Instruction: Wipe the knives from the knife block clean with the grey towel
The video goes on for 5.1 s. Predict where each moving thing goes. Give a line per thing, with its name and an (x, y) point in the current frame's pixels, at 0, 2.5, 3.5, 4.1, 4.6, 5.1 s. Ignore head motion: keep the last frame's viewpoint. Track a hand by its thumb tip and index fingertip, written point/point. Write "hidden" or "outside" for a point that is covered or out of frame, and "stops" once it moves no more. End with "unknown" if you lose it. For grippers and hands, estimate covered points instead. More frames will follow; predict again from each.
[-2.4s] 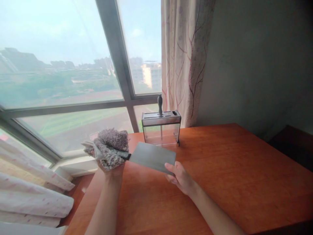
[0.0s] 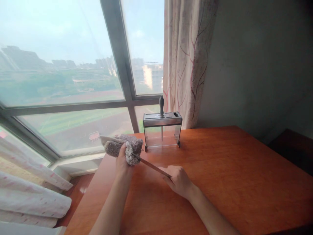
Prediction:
grey fluffy towel: hidden (123, 144) (124, 144) (127, 144) (146, 149) (139, 146)
steel cleaver with black handle: (147, 163) (156, 151) (151, 153) (154, 152) (159, 147) (155, 149)
right hand: (162, 176)/(160, 174) (179, 155)/(182, 164) (168, 166)/(174, 184) (169, 164)/(174, 181) (170, 163)/(172, 181) (167, 169)/(169, 183)

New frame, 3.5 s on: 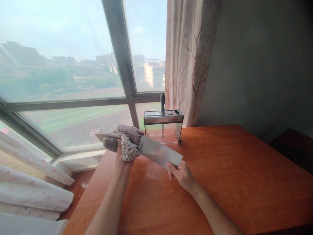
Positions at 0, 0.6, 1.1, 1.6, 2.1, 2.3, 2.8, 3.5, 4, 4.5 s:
grey fluffy towel: (124, 141) (127, 141) (146, 146) (139, 144) (128, 145) (131, 145) (144, 150) (121, 143) (137, 143) (122, 143)
steel cleaver with black handle: (152, 150) (154, 149) (160, 144) (155, 146) (154, 155) (156, 153) (159, 143) (151, 149) (154, 151) (148, 154)
left hand: (119, 141)/(124, 135) (122, 141)/(129, 133) (146, 143)/(152, 141) (134, 141)/(140, 138) (116, 141)/(124, 135) (120, 141)/(127, 136) (139, 142)/(147, 140) (108, 142)/(114, 134) (131, 140)/(137, 137) (114, 141)/(121, 135)
right hand: (168, 164)/(174, 181) (170, 161)/(174, 179) (170, 160)/(172, 178) (167, 166)/(169, 180) (167, 168)/(169, 179) (168, 166)/(171, 179) (174, 159)/(175, 177) (169, 164)/(175, 179) (165, 167)/(169, 176) (164, 171)/(168, 178)

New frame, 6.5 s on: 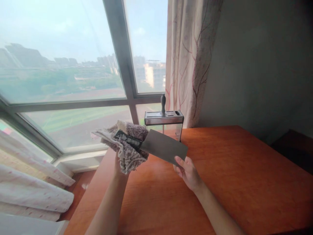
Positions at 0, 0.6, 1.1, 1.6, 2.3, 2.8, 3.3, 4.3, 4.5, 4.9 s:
grey fluffy towel: hidden (127, 142) (127, 143) (127, 144) (117, 141) (110, 139) hidden hidden (107, 141) (123, 144)
steel cleaver with black handle: (156, 145) (152, 158) (150, 161) (151, 160) (149, 162) (151, 152) (150, 153) (153, 150) (160, 144) (152, 150)
right hand: (176, 157)/(178, 167) (166, 171)/(162, 170) (163, 175)/(158, 171) (166, 172)/(162, 173) (164, 175)/(161, 174) (172, 165)/(176, 178) (168, 170)/(171, 178) (172, 165)/(174, 176) (178, 160)/(177, 176) (169, 164)/(173, 181)

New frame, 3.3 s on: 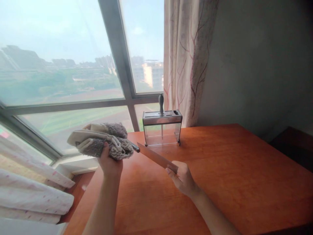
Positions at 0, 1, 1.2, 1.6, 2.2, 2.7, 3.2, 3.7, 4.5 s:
grey fluffy towel: hidden hidden (105, 143) (121, 144) (136, 147) (151, 154) (142, 151) (151, 155) (159, 158)
steel cleaver with black handle: (148, 153) (152, 151) (158, 144) (151, 150) (153, 148) (154, 142) (151, 144) (155, 142) (169, 147)
right hand: (167, 170)/(170, 178) (171, 165)/(173, 176) (177, 160)/(176, 175) (168, 164)/(172, 181) (165, 167)/(166, 185) (166, 166)/(164, 179) (162, 169)/(160, 183) (164, 172)/(164, 178) (146, 122)/(147, 112)

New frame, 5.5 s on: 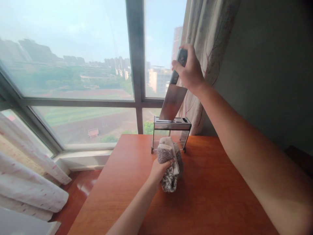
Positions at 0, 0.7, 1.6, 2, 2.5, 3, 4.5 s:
grey fluffy towel: (169, 163) (169, 164) (170, 165) (170, 165) (169, 164) (168, 164) (129, 145)
steel cleaver with black handle: (176, 93) (167, 98) (163, 128) stops
honing steel with black handle: (173, 120) (173, 120) (173, 120) (173, 120) (172, 118) hidden (176, 161)
left hand: (174, 161)/(172, 157) (171, 159)/(171, 157) (172, 160)/(172, 158) (171, 159)/(172, 159) (170, 159)/(170, 158) (170, 158)/(171, 157) (112, 145)/(123, 136)
right hand: (185, 50)/(176, 58) (160, 70)/(162, 60) (158, 113)/(158, 106) (167, 102)/(167, 97) (170, 109)/(171, 105) unknown

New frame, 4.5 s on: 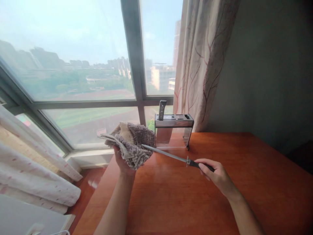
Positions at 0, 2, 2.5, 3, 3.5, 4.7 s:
grey fluffy towel: (130, 144) (125, 148) (147, 150) (151, 150) (155, 149) (140, 143)
honing steel with black handle: (179, 159) (151, 168) (159, 168) (153, 165) (165, 164) (176, 156)
left hand: (113, 145)/(124, 135) (120, 144)/(125, 138) (140, 145)/(146, 144) unknown
right hand: (199, 165)/(194, 164) (167, 176)/(164, 186) (166, 174)/(163, 179) (169, 175)/(166, 178) (170, 171)/(166, 171) (196, 157)/(193, 157)

